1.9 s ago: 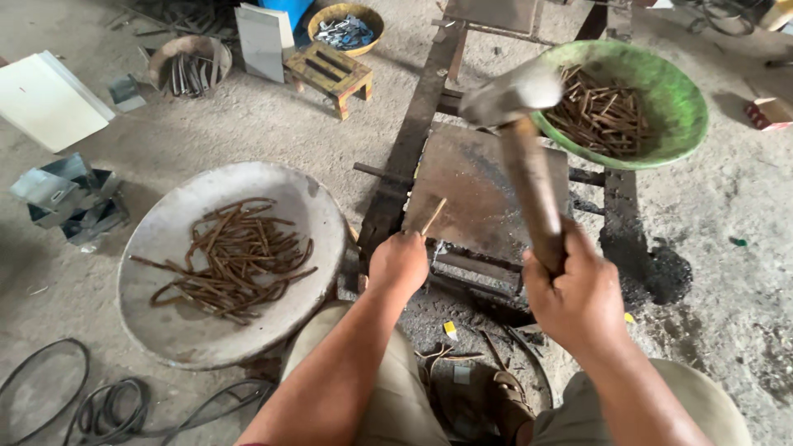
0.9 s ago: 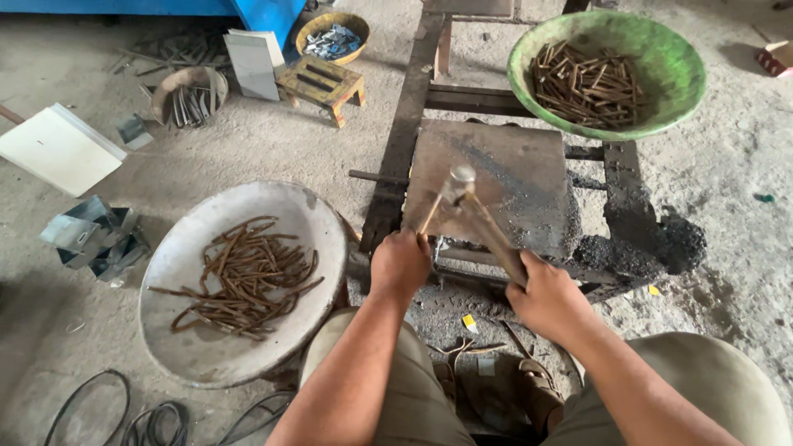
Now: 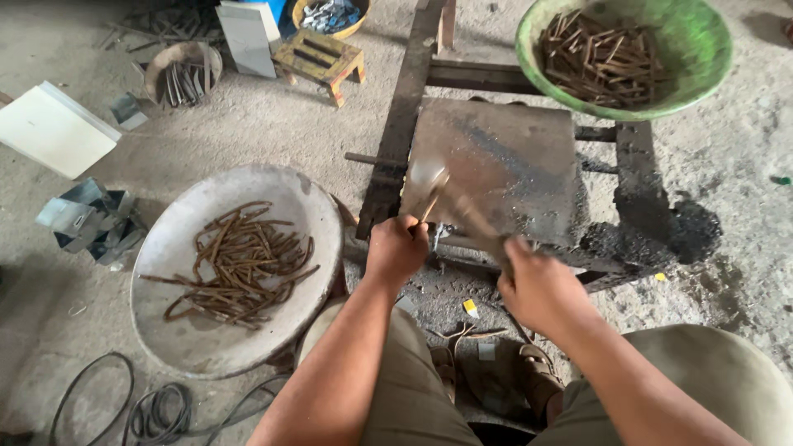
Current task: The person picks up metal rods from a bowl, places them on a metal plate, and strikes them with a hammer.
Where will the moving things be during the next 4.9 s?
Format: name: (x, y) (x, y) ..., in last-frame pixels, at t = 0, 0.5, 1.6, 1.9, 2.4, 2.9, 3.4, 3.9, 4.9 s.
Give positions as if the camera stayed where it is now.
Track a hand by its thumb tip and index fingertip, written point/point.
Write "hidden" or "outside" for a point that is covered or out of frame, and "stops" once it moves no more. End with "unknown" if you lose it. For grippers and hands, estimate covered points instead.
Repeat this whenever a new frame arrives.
hammer with wooden handle: (462, 211) (497, 216) (506, 216) (506, 216) (506, 216) (506, 216) (508, 222) (497, 182) (696, 195)
slightly bent rusty metal rod: hidden hidden hidden hidden (207, 239) (295, 209) (420, 206) stops
left hand: (423, 223)/(416, 234) (417, 224)/(406, 231) (333, 208)/(335, 206) (210, 251)/(212, 250) (211, 251)/(203, 250) (292, 237)/(295, 240) (409, 227)/(401, 227) (409, 223)/(403, 227) (412, 222)/(408, 227)
right hand: (504, 268)/(515, 249) (510, 282)/(519, 240) (549, 236)/(559, 217) (550, 226)/(567, 203) (549, 241)/(560, 216) (520, 260)/(538, 219) (518, 244)/(512, 222) (504, 249)/(522, 196) (538, 204)/(566, 161)

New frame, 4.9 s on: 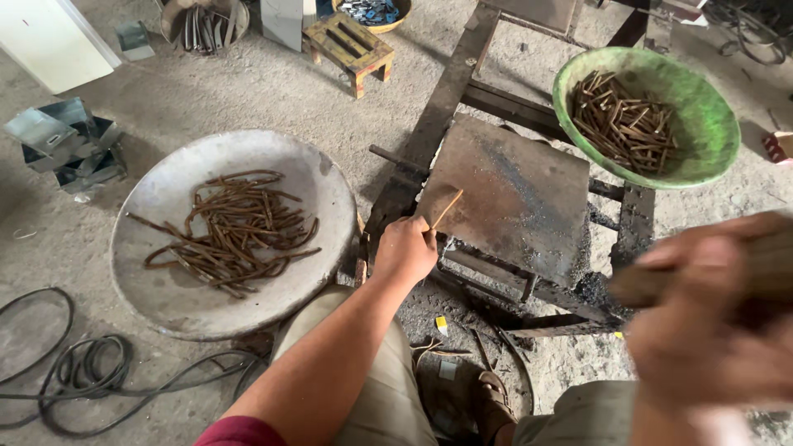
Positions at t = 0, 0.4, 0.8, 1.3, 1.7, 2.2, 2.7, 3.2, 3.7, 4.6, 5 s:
hammer with wooden handle: (743, 266) (651, 147) (534, 221) (746, 276) (599, 171) (481, 241) (743, 191) outside (549, 206) (536, 263) (539, 259)
slightly bent rusty metal rod: (442, 213) (446, 213) (443, 214) (441, 216) (443, 215) (436, 231) (443, 217) (446, 219) (447, 217) (460, 213) (434, 225)
left hand: (431, 230)/(425, 233) (434, 230)/(427, 234) (433, 231)/(427, 234) (430, 234)/(423, 237) (432, 233)/(425, 236) (429, 237)/(422, 236) (433, 235)/(426, 238) (437, 238)/(429, 243) (433, 236)/(427, 243) (450, 214)/(449, 212) (416, 234)/(412, 231)
right hand: (593, 240)/(631, 208) (589, 241)/(613, 243) (507, 272)/(517, 249) (623, 235)/(661, 223) (578, 242)/(605, 227) (502, 288)/(512, 260) (623, 247)/(664, 230) (712, 250)/(723, 242) (535, 271)/(563, 231) (535, 276)/(526, 255) (534, 268)/(526, 255)

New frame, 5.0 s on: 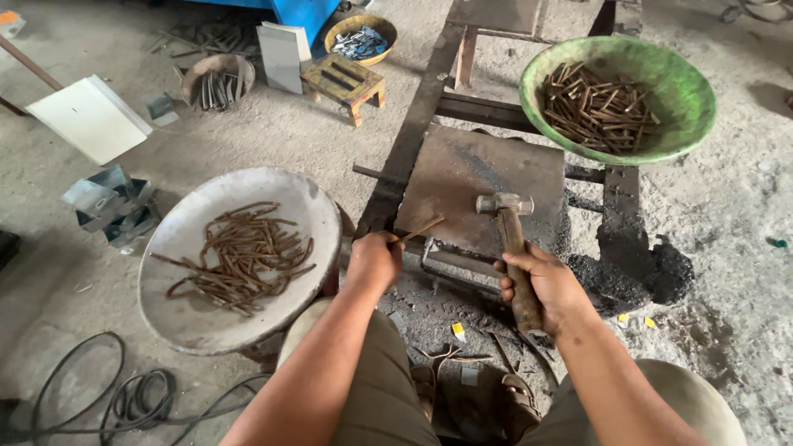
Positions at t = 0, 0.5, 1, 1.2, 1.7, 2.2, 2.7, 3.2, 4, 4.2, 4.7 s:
hammer with wooden handle: (514, 248) (654, 275) (497, 182) (635, 137) (449, 212) (488, 236) (508, 239) stops
hooked rusty metal rod: hidden hidden hidden hidden hidden hidden hidden hidden hidden (227, 243) (410, 312)
left hand: (400, 243)/(397, 240) (404, 240)/(398, 240) (405, 237)/(400, 240) (408, 237)/(403, 239) (404, 235)/(401, 240) (420, 247)/(417, 245) (433, 239)/(431, 231) (284, 233)/(280, 228) (209, 254)/(213, 248) (215, 251)/(211, 250) (386, 302)/(394, 293)
right hand: (511, 257)/(506, 246) (605, 213)/(614, 199) (508, 257)/(532, 209) (571, 219)/(599, 208) (469, 271)/(480, 220) (495, 279)/(494, 235) (566, 182)/(567, 161) (536, 280)/(548, 252) (548, 279)/(551, 253) (545, 272)/(554, 249) (434, 324)/(432, 275)

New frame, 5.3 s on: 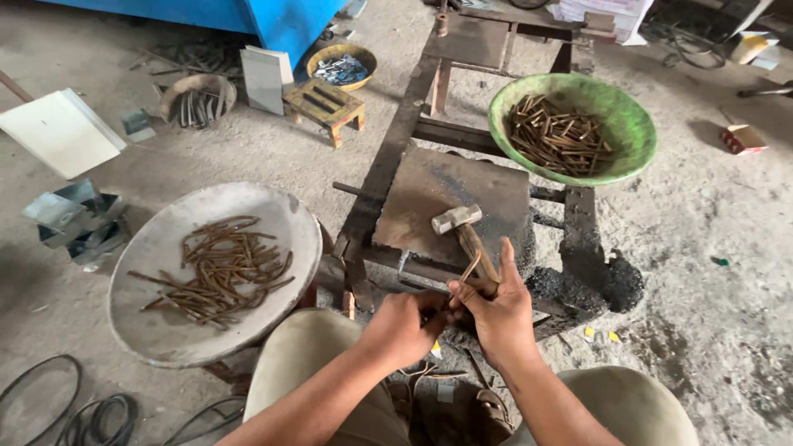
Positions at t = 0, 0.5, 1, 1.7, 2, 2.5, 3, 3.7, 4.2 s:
hammer with wooden handle: (476, 254) (471, 253) (469, 256) (473, 251) (473, 251) (473, 251) (473, 254) (465, 221) (438, 233)
hooked rusty metal rod: (463, 275) (401, 242) (396, 234) (433, 293) (444, 272) (430, 263) (402, 248) (397, 240) (401, 238)
left hand: (452, 314)/(448, 313) (393, 266)/(393, 270) (386, 253)/(379, 255) (407, 279)/(407, 281) (401, 267)/(406, 268) (421, 274)/(427, 280) (385, 255)/(380, 258) stops
right hand: (458, 286)/(506, 244) (480, 286)/(508, 248) (468, 292)/(480, 259) (465, 283)/(463, 258) (471, 278)/(469, 257) (439, 286)/(444, 251) (476, 287)/(504, 247) (477, 291)/(497, 240) (461, 290)/(462, 240)

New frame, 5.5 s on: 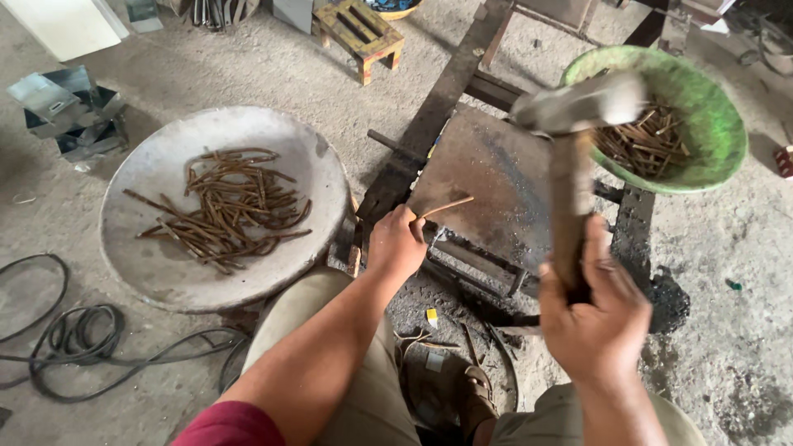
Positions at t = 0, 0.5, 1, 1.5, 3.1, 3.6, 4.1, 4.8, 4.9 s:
hammer with wooden handle: (571, 180) (504, 200) (465, 225) (514, 260) (523, 261) stops
hooked rusty metal rod: (442, 208) (436, 209) (426, 211) (423, 209) hidden hidden hidden hidden hidden
curved rusty metal rod: hidden hidden hidden hidden hidden hidden (315, 239) (476, 267) (477, 271)
left hand: (420, 218)/(411, 223) (416, 218)/(408, 223) (416, 219)/(408, 224) (414, 218)/(406, 218) (143, 201)/(151, 205) (144, 236)/(147, 230) (285, 208)/(291, 225) (487, 252)/(481, 265) (488, 255)/(483, 268)
right hand: (555, 266)/(591, 219) (502, 284)/(525, 239) (480, 282)/(499, 234) (501, 295)/(509, 251) unknown

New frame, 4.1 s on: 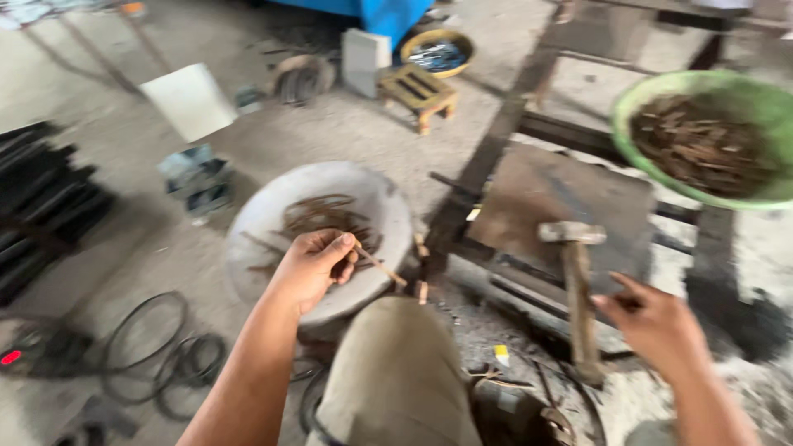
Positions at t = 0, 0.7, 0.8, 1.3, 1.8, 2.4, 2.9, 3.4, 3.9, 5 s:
hammer with wooden handle: (579, 291) (579, 291) (579, 291) (579, 291) (572, 282) (595, 224) (547, 233) (790, 297) (765, 208) (542, 222)
curved rusty metal rod: (374, 263) (524, 283) (526, 287) (535, 286) (470, 245) (484, 238) stops
left hand: (350, 238)/(354, 252) (534, 268)/(530, 282) (535, 271)/(532, 285) (514, 299)/(524, 298) (468, 255)/(465, 253) (474, 254)/(469, 264) (474, 263)/(472, 266) (479, 254)/(474, 262) (479, 251)/(474, 261) (476, 257)/(470, 266)
right hand: (599, 301)/(614, 278) (532, 301)/(554, 249) (530, 305)/(553, 253) (569, 275)/(595, 252) (558, 308)/(599, 255) (594, 293)/(629, 244) (554, 284)/(562, 273) (654, 274)/(684, 256) (669, 267)/(712, 236) (551, 282)/(569, 241)

